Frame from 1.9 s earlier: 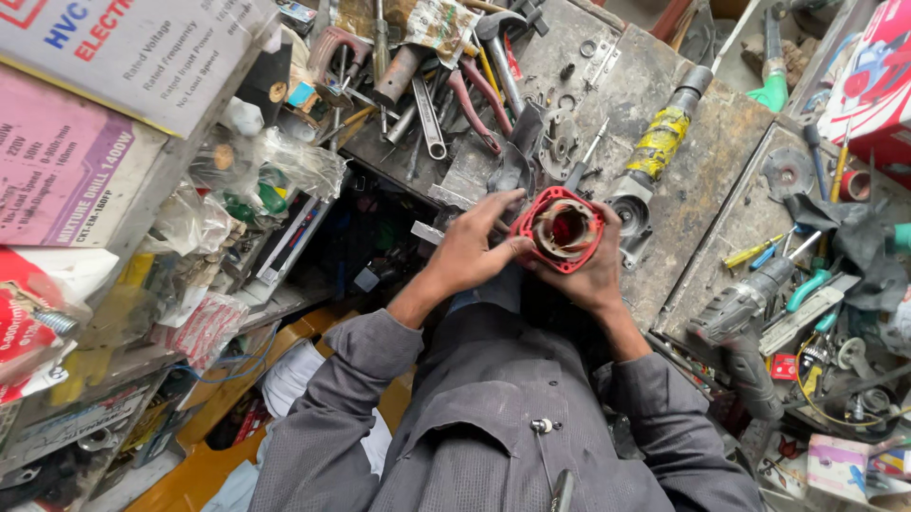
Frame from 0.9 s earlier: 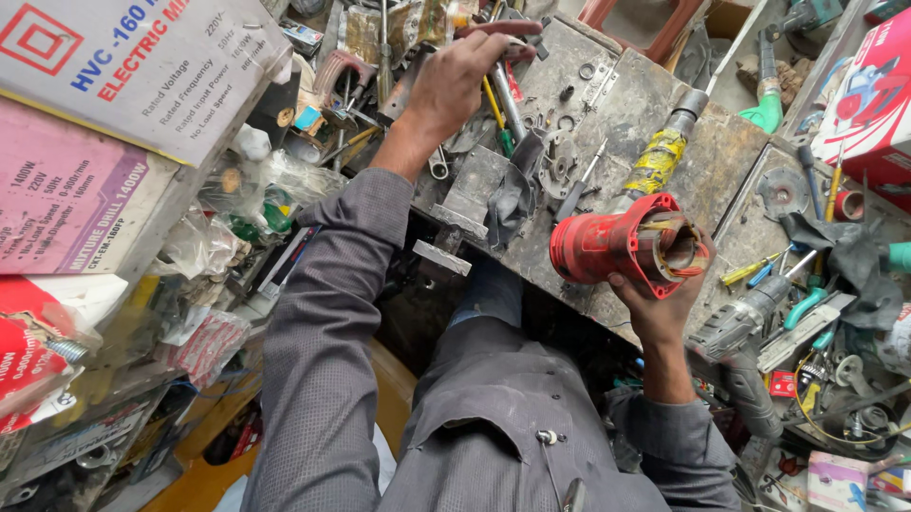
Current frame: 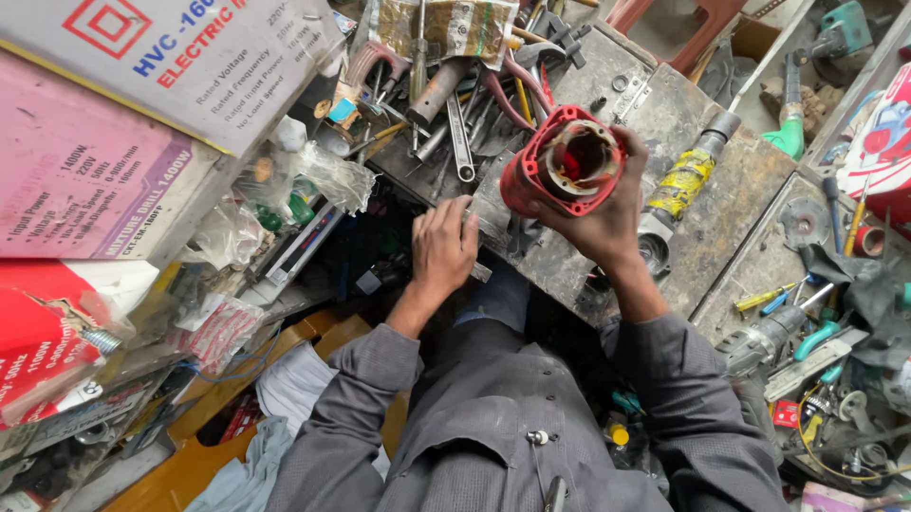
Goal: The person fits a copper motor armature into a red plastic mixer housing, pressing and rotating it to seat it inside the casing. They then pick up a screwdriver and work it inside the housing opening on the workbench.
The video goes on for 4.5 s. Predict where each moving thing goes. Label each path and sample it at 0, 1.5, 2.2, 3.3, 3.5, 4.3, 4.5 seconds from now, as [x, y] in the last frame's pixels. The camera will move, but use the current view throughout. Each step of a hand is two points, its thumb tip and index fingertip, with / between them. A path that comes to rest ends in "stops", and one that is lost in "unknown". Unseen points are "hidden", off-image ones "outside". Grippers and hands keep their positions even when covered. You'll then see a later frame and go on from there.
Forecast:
red plastic motor housing: [565, 165] [531, 162] [531, 163] [536, 172] [549, 173] stops
left hand: [477, 210]/[470, 191] [469, 208]/[467, 193] [470, 206]/[467, 191] [520, 157]/[527, 123] [531, 138]/[550, 127] [528, 134]/[546, 135] [527, 134]/[547, 137]
right hand: [531, 204]/[615, 129] [500, 198]/[569, 123] [501, 200]/[574, 126] [514, 209]/[574, 134] [536, 227]/[578, 134] [553, 185]/[572, 144] [553, 186]/[573, 144]

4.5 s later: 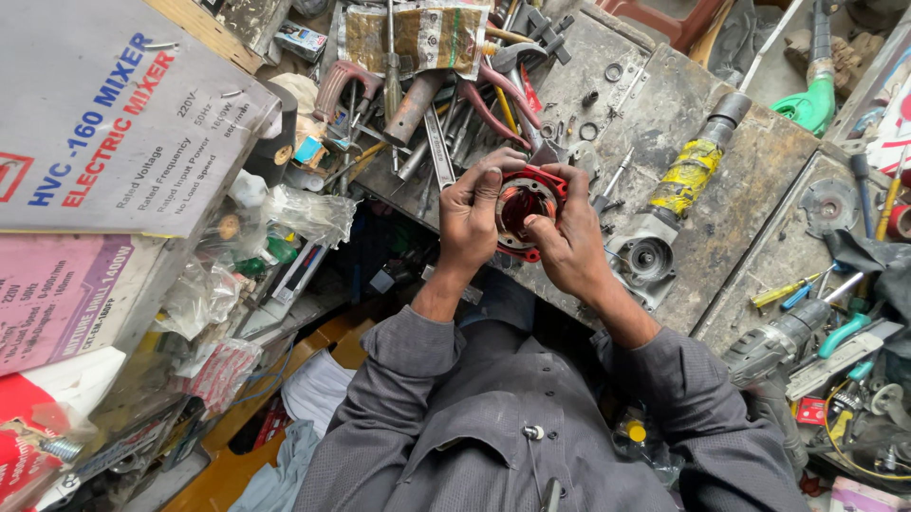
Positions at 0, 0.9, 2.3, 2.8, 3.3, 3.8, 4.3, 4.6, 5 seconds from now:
red plastic motor housing: [527, 210] [557, 207] [564, 208] [557, 203] [583, 206] [570, 216] [537, 234] [520, 221] [524, 208]
left hand: [496, 169]/[521, 166] [549, 275]/[554, 148] [468, 242]/[449, 227] [467, 244]/[447, 227] [467, 242]/[448, 226] [468, 245]/[446, 228] [475, 267]/[485, 186] [506, 217]/[509, 152] [518, 195]/[510, 147]
right hand: [533, 216]/[552, 169] [557, 254]/[608, 173] [576, 202]/[524, 209] [561, 203]/[517, 207] [576, 205]/[523, 210] [566, 205]/[532, 213] [521, 277]/[576, 226] [502, 261]/[539, 213] [539, 247]/[556, 154]

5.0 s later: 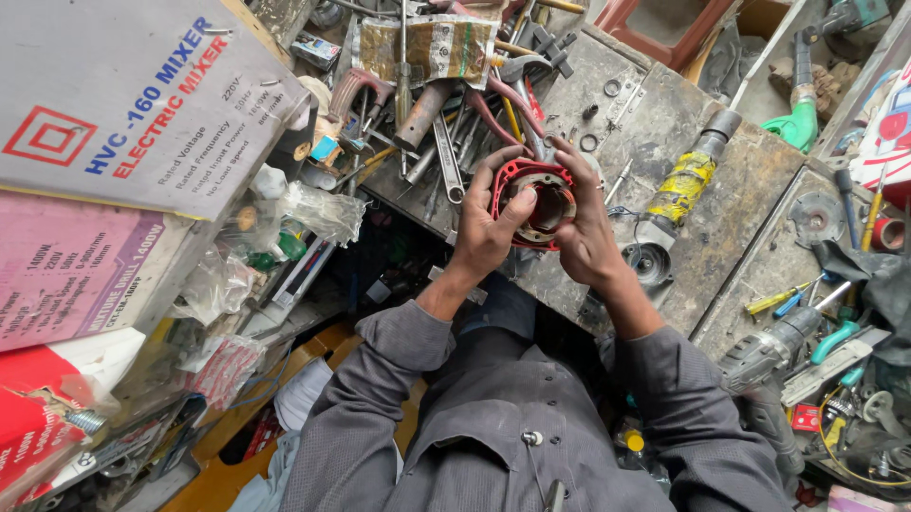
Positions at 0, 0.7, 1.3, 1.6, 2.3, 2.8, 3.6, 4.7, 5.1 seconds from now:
red plastic motor housing: [535, 203] [520, 192] [523, 186] [520, 189] [530, 197] [537, 194] [524, 213] [530, 232] [534, 231]
left hand: [529, 191]/[521, 146] [512, 167]/[514, 146] [517, 153]/[516, 133] [513, 163]/[514, 142] [521, 172]/[516, 144] [521, 168]/[522, 142] [505, 196]/[511, 167] [522, 256]/[525, 212] [514, 237]/[526, 204]
right hand: [551, 239]/[567, 151] [553, 171]/[526, 153] [554, 155]/[524, 139] [557, 168]/[534, 143] [555, 177]/[564, 132] [573, 173]/[582, 125] [552, 207]/[543, 182] [559, 265]/[552, 211] [581, 250]/[580, 199]

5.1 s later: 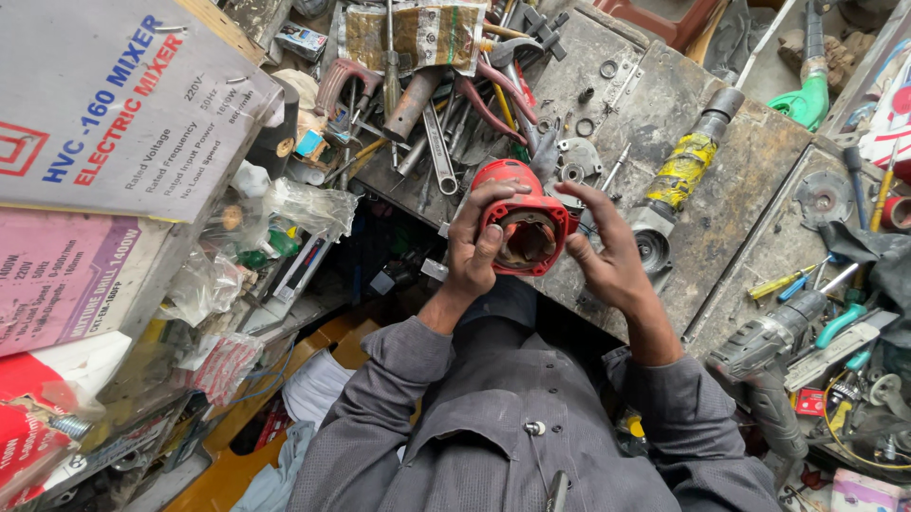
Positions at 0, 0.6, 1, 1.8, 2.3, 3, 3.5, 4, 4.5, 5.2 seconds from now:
red plastic motor housing: [520, 220] [522, 224] [515, 217] [526, 217] [526, 175] [522, 174] [526, 182] [514, 182] [519, 182] [529, 185]
left hand: [498, 228]/[511, 193] [509, 218]/[513, 184] [502, 204]/[506, 173] [507, 203]/[517, 168] [501, 161]/[502, 127] [494, 157]/[496, 121] [505, 163]/[507, 125] [495, 171]/[499, 137] [501, 167]/[505, 124] [498, 173]/[509, 140]
right hand: [568, 239]/[568, 187] [599, 237]/[598, 229] [567, 249]/[582, 225] [572, 228]/[601, 179] [556, 169]/[552, 146] [552, 163]/[547, 140] [552, 169]/[543, 143] [533, 171]/[528, 153] [538, 170]/[537, 148] [558, 175]/[560, 150]

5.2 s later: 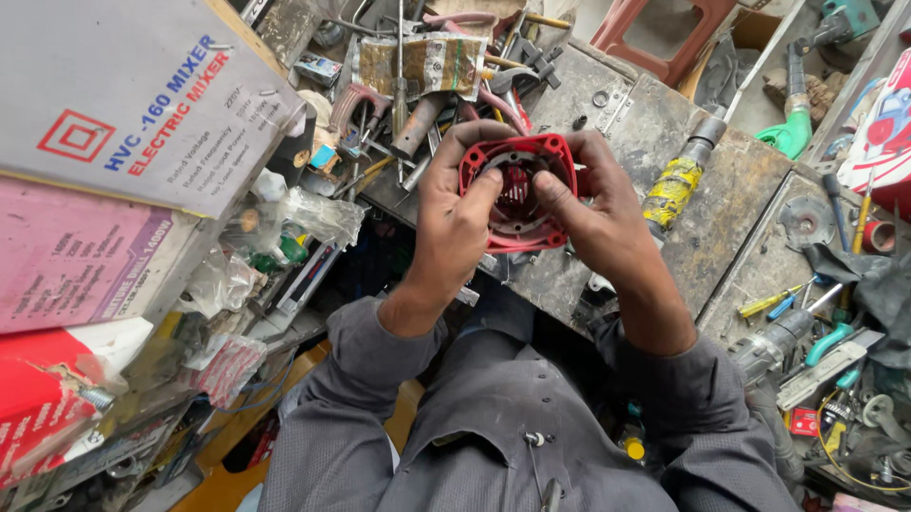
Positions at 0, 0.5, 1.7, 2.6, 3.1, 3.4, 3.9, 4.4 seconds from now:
red plastic motor housing: [518, 192] [500, 196] [531, 182] [505, 201] [518, 193] [508, 192] [508, 202] [514, 212]
left hand: [490, 181]/[500, 151] [490, 182]/[492, 148] [496, 174]/[508, 141] [491, 189]/[497, 154] [489, 187]/[501, 147] [492, 179]/[500, 144] [494, 184]/[501, 156] [500, 195]/[514, 168]
right hand: [545, 184]/[547, 162] [511, 182]/[514, 172] [557, 173]/[565, 156] [517, 190]/[519, 176] [541, 186]/[544, 166] [513, 176]/[509, 156] [515, 187]/[521, 175] [524, 205]/[530, 188]

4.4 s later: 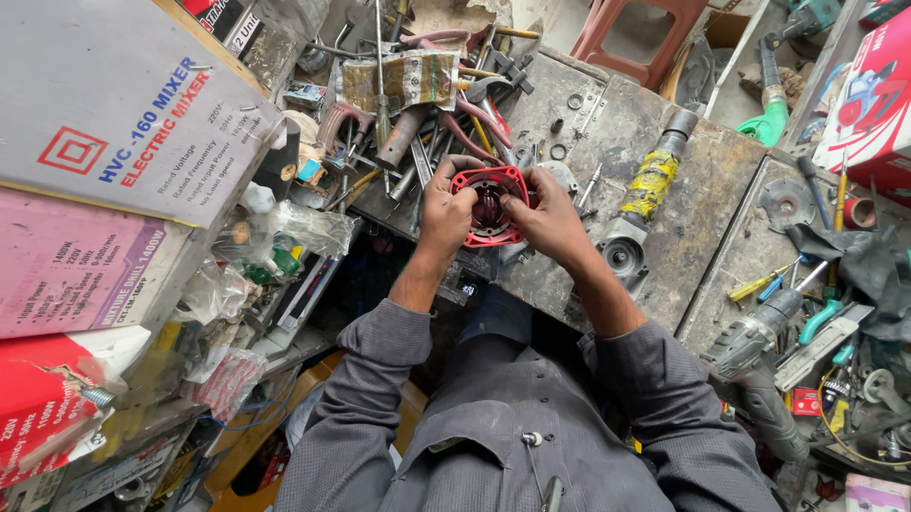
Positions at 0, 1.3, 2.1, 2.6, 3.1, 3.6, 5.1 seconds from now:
red plastic motor housing: [490, 205] [504, 233] [557, 347] [540, 303] [548, 294] [549, 297] [557, 303]
left hand: [474, 189]/[485, 163] [497, 202]/[505, 193] [558, 340]/[570, 334] [527, 279]/[530, 262] [536, 270]/[539, 254] [531, 283]/[534, 265] [548, 273]/[550, 268]
right hand: [499, 197]/[504, 182] [648, 372]/[656, 355] [595, 355]/[610, 321] [630, 352]/[634, 346] [650, 365]/[652, 354] [641, 369]/[644, 358] [638, 276]/[619, 295]

